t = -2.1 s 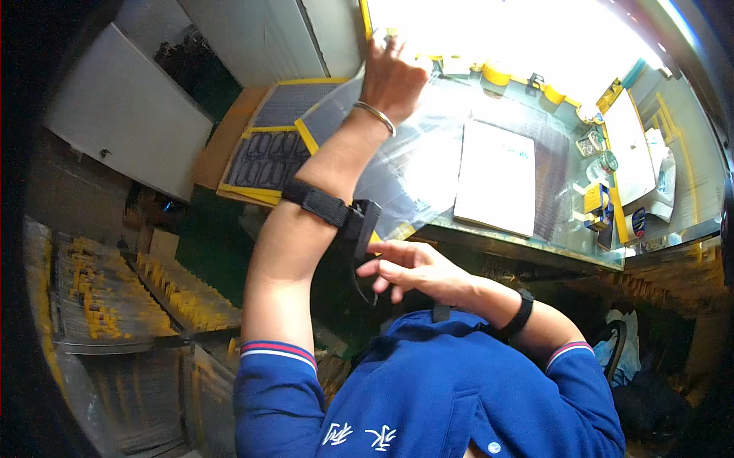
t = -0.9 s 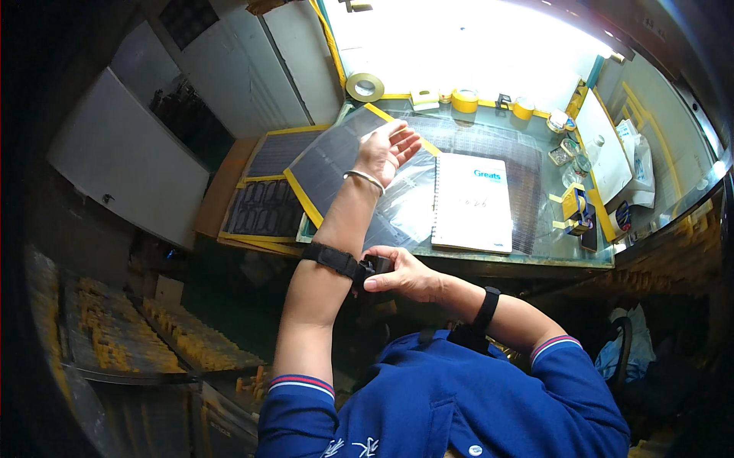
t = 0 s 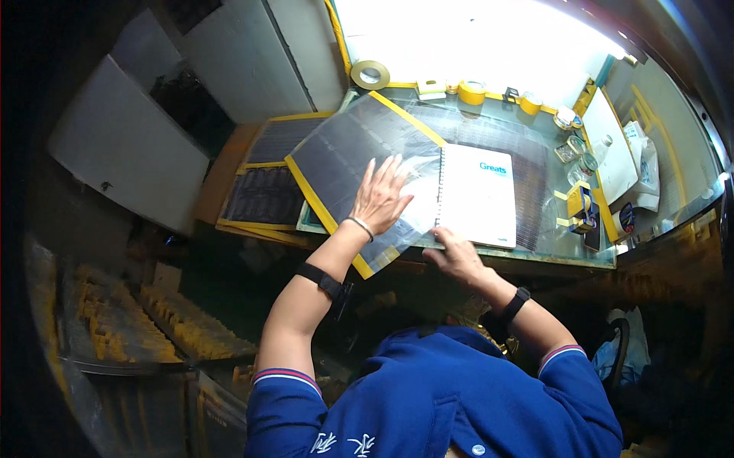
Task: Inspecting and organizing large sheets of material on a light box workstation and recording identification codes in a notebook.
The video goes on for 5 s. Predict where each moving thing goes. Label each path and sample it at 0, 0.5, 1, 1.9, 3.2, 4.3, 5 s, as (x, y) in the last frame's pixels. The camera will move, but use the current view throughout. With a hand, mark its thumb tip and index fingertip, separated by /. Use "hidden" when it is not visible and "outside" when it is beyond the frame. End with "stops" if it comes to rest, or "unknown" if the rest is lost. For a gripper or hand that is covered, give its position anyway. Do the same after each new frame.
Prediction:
left hand: (410, 194)/(407, 168) (360, 210)/(342, 192) (399, 204)/(372, 184) (407, 212)/(386, 192) (427, 212)/(407, 184) unknown
right hand: (428, 256)/(434, 231) (497, 220)/(511, 208) (501, 220)/(515, 203) (494, 219)/(509, 201) unknown

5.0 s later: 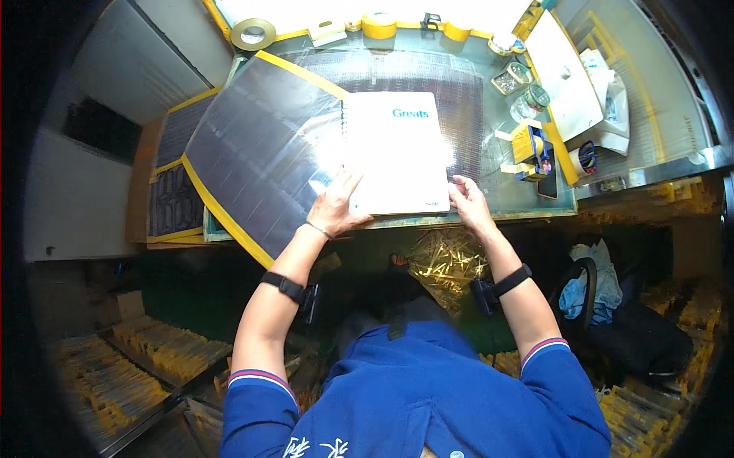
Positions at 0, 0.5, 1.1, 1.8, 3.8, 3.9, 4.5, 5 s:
spiral notebook: (395, 152) (360, 140) (366, 143) (368, 165) (285, 174) stops
black and white pen: hidden hidden (366, 191) (397, 169) (474, 171) (474, 171) (440, 166) (422, 169)
yellow-edged translucent sleeve: (266, 151) (266, 151) (266, 151) (266, 151) (266, 151) (266, 151) (266, 151) (246, 151)
left hand: (369, 218)/(360, 169) (327, 208)/(313, 198) (276, 219)/(275, 212) (267, 237)/(258, 241) (364, 224)/(357, 202) (364, 224)/(357, 202) (255, 238)/(230, 240) (245, 221)/(248, 224)
right hand: (448, 187)/(453, 178) (444, 189)/(446, 187) (456, 201)/(463, 199) (394, 175)/(408, 153) (447, 166)/(451, 164) (447, 166)/(451, 164) (449, 157)/(438, 143) (403, 209)/(393, 188)

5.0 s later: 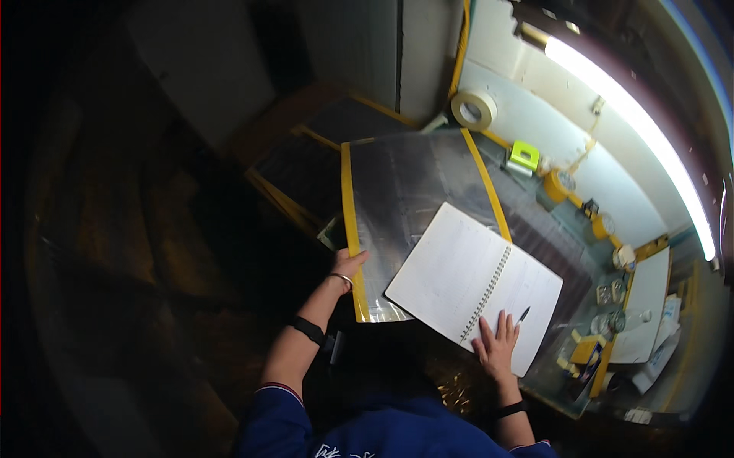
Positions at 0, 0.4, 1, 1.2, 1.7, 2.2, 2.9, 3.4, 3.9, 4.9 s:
spiral notebook: (482, 289) (482, 289) (482, 289) (482, 289) (482, 289) (482, 289) (482, 289) (482, 289) (482, 289) (526, 307)
yellow-edged translucent sleeve: (415, 206) (330, 205) (268, 294) (287, 307) (314, 285) (239, 297) (166, 384) (165, 379) hidden hidden
small clear bag with printed film: hidden hidden (173, 399) (173, 399) (176, 387) (156, 405) outside (170, 392) hidden hidden
left hand: (369, 251)/(367, 253) (266, 237)/(270, 240) (248, 334)/(253, 334) (270, 338)/(270, 335) (214, 372)/(201, 384) (194, 427)/(191, 429) outside (196, 410)/(189, 405) (226, 328)/(223, 321) (440, 255)/(444, 249)
right hand: (480, 339)/(486, 320) (485, 323)/(490, 309) (311, 285)/(297, 287) (298, 289)/(290, 294) (353, 308)/(353, 303) (302, 275)/(299, 267) (186, 376)/(187, 369) (250, 378)/(245, 379) (451, 309)/(459, 296) (470, 337)/(478, 331)

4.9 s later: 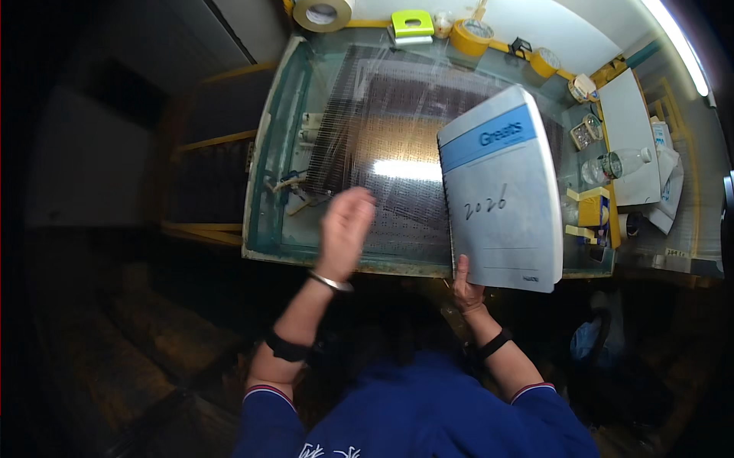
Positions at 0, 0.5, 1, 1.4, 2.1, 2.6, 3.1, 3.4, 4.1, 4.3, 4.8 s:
spiral notebook: (502, 192) (498, 207) (497, 210) (485, 206) (506, 187) (643, 201) (589, 239) (603, 260) (591, 291) (594, 291) (594, 279)
clear film sheet with fine print: (419, 160) (407, 180) (408, 188) (411, 186) (404, 136) (269, 145) (226, 151) (218, 158) stops
left hand: (369, 207)/(370, 192) (341, 212)/(340, 207) (342, 215)/(345, 213) (353, 217)/(355, 214) (388, 192)/(394, 179) (235, 209)/(244, 197) (203, 220)/(202, 215) (216, 216)/(220, 224) (331, 208)/(328, 168) (327, 215)/(326, 180) unknown
right hand: (459, 258)/(465, 246) (460, 260)/(462, 258) (460, 260)/(462, 258) (450, 266)/(457, 255) (527, 277)/(528, 261) (657, 286)/(670, 272) (619, 334)/(631, 332) (615, 357)/(608, 359) (623, 375)/(609, 383) (617, 378)/(610, 391) (621, 369)/(632, 365)

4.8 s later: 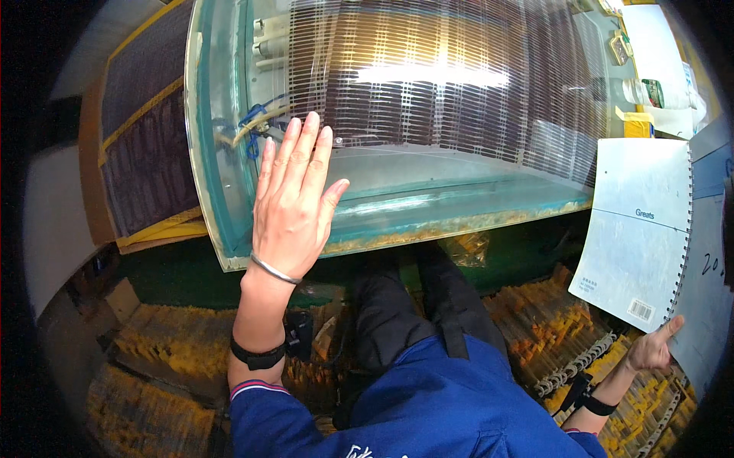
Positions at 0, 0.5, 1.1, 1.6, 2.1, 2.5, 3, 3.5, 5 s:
spiral notebook: (659, 235) (513, 137) (662, 201) (622, 151) (597, 132) (590, 128) (587, 125) (606, 138) (565, 164)
black and white pen: hidden hidden (595, 214) (606, 218) (603, 181) (591, 187) (589, 189) (622, 199) hidden
dark striped film sheet: (436, 74) (436, 74) (436, 74) (436, 74) (436, 74) (436, 74) (436, 74) (436, 74) (449, 20)
right hand: (665, 319)/(675, 319) (541, 239)/(536, 216) (589, 207)/(595, 199) (613, 194)/(606, 162) (593, 156)/(574, 153) (569, 161)/(570, 159) (569, 160)/(573, 160) (625, 174)/(629, 166) (550, 214)/(557, 201)

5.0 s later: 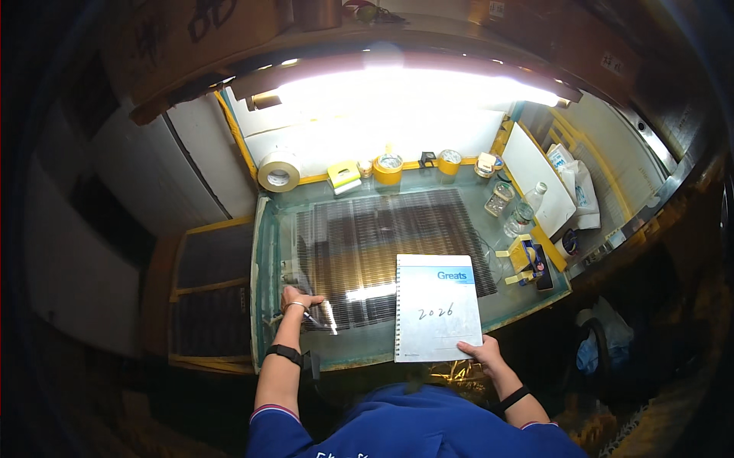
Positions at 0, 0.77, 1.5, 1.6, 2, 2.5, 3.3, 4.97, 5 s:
spiral notebook: (437, 308) (438, 214) (423, 218) (424, 222) (427, 247) hidden hidden hidden hidden
dark striped film sheet: (384, 252) (337, 310) (336, 352) (328, 374) (331, 451) (315, 412) (347, 427) outside outside
left hand: (324, 297)/(299, 292) (313, 373)/(312, 372) (332, 431)/(318, 420) outside outside outside outside outside outside
right hand: (461, 345)/(475, 337) (457, 237)/(452, 235) (398, 261)/(392, 249) (383, 291)/(378, 267) (346, 368)/(343, 368) (325, 372)/(313, 371) (324, 375)/(324, 375) (325, 444)/(323, 445) (331, 457)/(330, 457)

